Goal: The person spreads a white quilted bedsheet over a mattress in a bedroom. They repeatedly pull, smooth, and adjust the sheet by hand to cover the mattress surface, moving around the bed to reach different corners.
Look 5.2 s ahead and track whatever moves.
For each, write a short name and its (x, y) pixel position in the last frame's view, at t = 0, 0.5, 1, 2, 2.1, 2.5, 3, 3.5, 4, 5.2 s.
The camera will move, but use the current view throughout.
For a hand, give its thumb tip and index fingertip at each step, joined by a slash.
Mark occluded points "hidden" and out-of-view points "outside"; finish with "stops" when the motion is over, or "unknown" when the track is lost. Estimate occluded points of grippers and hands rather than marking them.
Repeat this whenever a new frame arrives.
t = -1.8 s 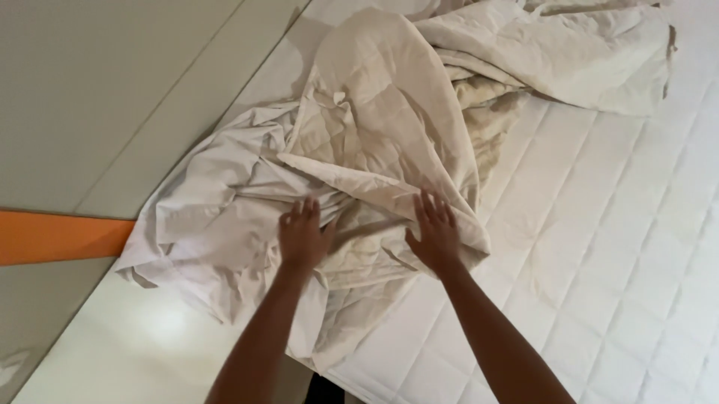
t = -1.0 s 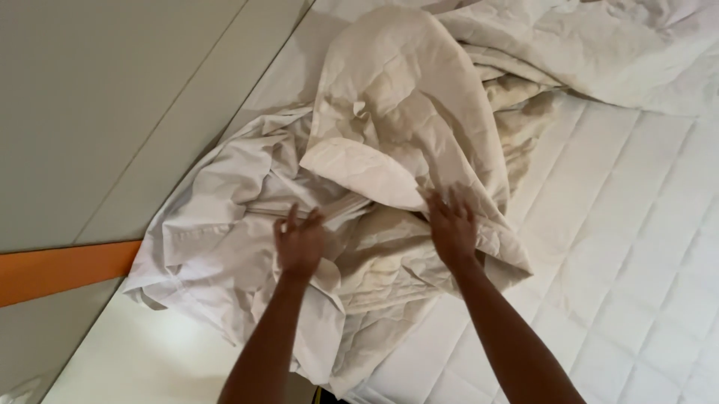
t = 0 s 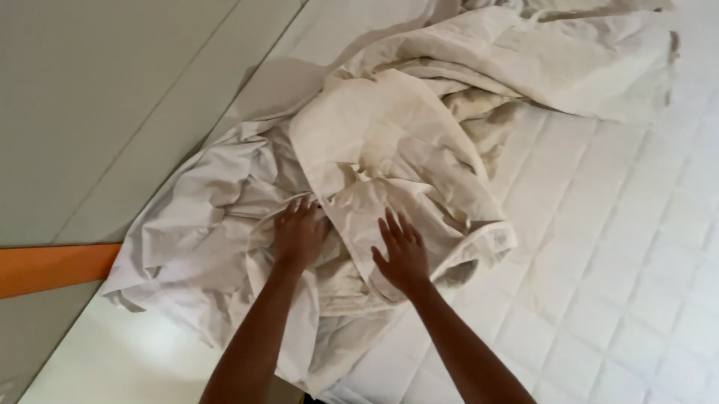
cream quilted bedsheet: (410, 163) (431, 162) (429, 155) (480, 139) (484, 133) (471, 160) stops
left hand: (321, 223)/(314, 201) (319, 217)/(314, 201) (356, 229)/(360, 197) (690, 343)/(714, 324) (700, 358)/outside (656, 363)/(669, 326) (467, 278)/(462, 241) (344, 265)/(336, 232) (323, 228)/(314, 198) (336, 196)/(328, 171)
right hand: (374, 249)/(381, 219) (364, 241)/(363, 215) (408, 255)/(398, 235) outside outside outside (602, 335)/(631, 303) (493, 278)/(512, 242) (456, 240)/(470, 205) (420, 188)/(428, 156)

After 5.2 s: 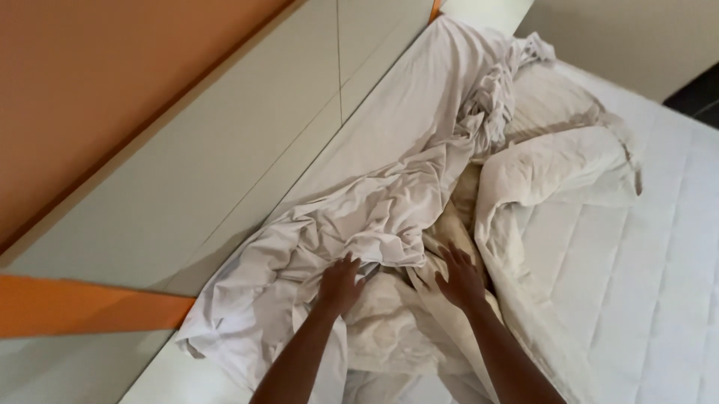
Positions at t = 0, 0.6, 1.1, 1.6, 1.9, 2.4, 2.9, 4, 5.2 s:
crumpled plain white sheet: (371, 213) (371, 213) (388, 207) (384, 196) (373, 178) (368, 164) (368, 177) (368, 177) (361, 188)
left hand: (363, 281)/(358, 259) (400, 264)/(381, 231) (398, 255)/(385, 223) (375, 231)/(378, 215) (346, 204)/(347, 183) (323, 200)/(312, 180) (370, 234)/(368, 217) (456, 269)/(459, 268) (411, 197)/(415, 187)
right hand: (437, 274)/(442, 247) (418, 262)/(416, 231) (412, 258)/(417, 226) (402, 226)/(398, 195) (371, 184)/(363, 168) (345, 194)/(340, 169) (399, 236)/(413, 208) (450, 248)/(455, 231) (448, 242)/(455, 219)

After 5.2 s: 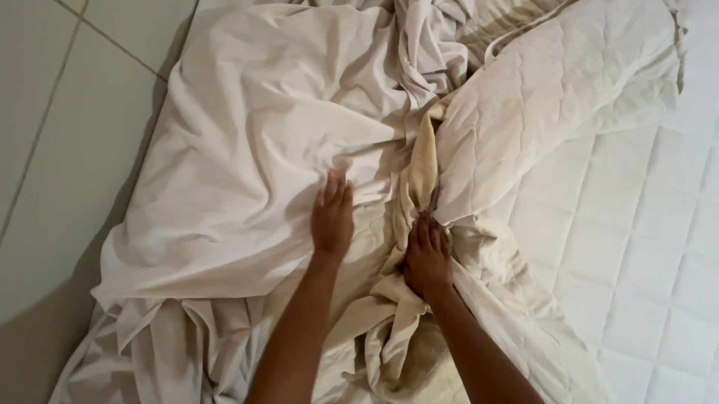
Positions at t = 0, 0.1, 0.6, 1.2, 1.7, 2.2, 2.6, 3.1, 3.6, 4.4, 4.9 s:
cream quilted bedsheet: (455, 213) (453, 213) (452, 207) (456, 204) (453, 213) (456, 237) stops
crumpled plain white sheet: (270, 174) (266, 174) (253, 162) (243, 152) (241, 181) (241, 181) (237, 226) (220, 273) (205, 297) (134, 381) outside
left hand: (344, 201)/(349, 181) (326, 197)/(332, 176) (244, 210)/(225, 184) (251, 219)/(249, 189) (286, 299)/(270, 269) outside/(249, 394) outside outside outside outside outside
right hand: (407, 259)/(416, 222) (406, 261)/(416, 222) (410, 264)/(422, 224) (409, 267)/(429, 222) (398, 278)/(415, 238) outside/(304, 369) outside outside outside outside outside/(293, 369)

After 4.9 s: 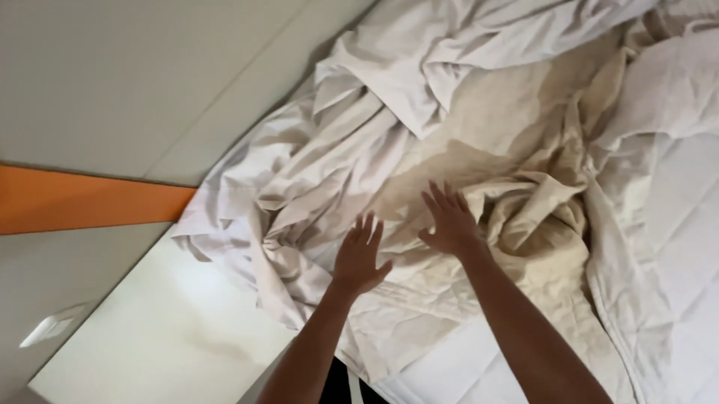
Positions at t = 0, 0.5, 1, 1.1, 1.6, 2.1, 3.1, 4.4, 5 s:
cream quilted bedsheet: (550, 196) (535, 212) (526, 219) (524, 217) (530, 222) (547, 233) stops
left hand: (391, 261)/(379, 220) (397, 289)/(400, 264) (407, 328)/(414, 310) (410, 336)/(415, 316) (418, 355)/(414, 321) outside/(425, 372) outside outside outside
right hand: (422, 233)/(424, 192) (440, 271)/(444, 255) (455, 317)/(451, 294) (452, 318)/(451, 297) (470, 346)/(476, 314) outside/(554, 400) outside outside outside/(495, 396)

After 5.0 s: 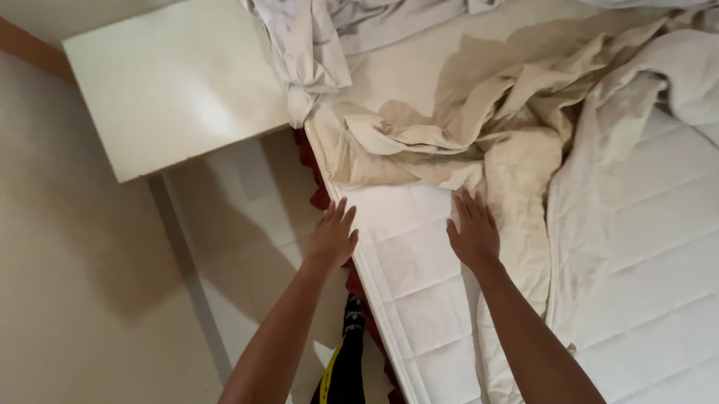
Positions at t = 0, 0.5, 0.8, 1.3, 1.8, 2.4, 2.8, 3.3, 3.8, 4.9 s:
cream quilted bedsheet: (534, 129) (534, 129) (503, 141) (485, 152) (486, 175) (495, 218) (492, 220) (494, 221) (495, 208) (490, 192)
left hand: (355, 231)/(351, 207) (372, 193)/(378, 172) (373, 186)/(375, 175) (377, 212)/(376, 205) (386, 236)/(377, 206) (409, 317)/(418, 301) (397, 310)/(410, 291) (385, 277)/(396, 262) (344, 273)/(357, 263) (441, 255)/(437, 225)
right hand: (450, 223)/(457, 196) (419, 197)/(424, 173) (427, 186)/(424, 176) (437, 241)/(434, 230) (442, 263)/(439, 254) (483, 348)/(479, 338) (459, 340)/(468, 313) (429, 310)/(434, 282) (383, 322)/(388, 294) (461, 239)/(451, 210)

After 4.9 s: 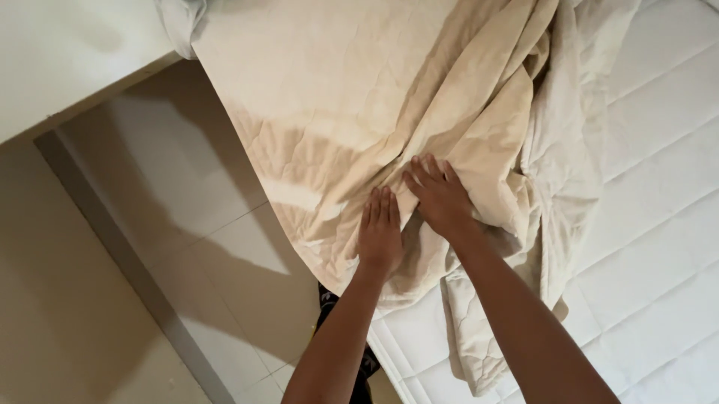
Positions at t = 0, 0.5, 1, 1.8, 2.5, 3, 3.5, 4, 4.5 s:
cream quilted bedsheet: (449, 140) (447, 127) (485, 129) (539, 139) stops
left hand: (400, 227)/(390, 193) (405, 271)/(407, 244) (394, 288)/(384, 255) outside outside outside outside outside outside
right hand: (421, 203)/(404, 172) (444, 254)/(431, 230) (439, 284)/(438, 255) outside outside outside outside outside outside

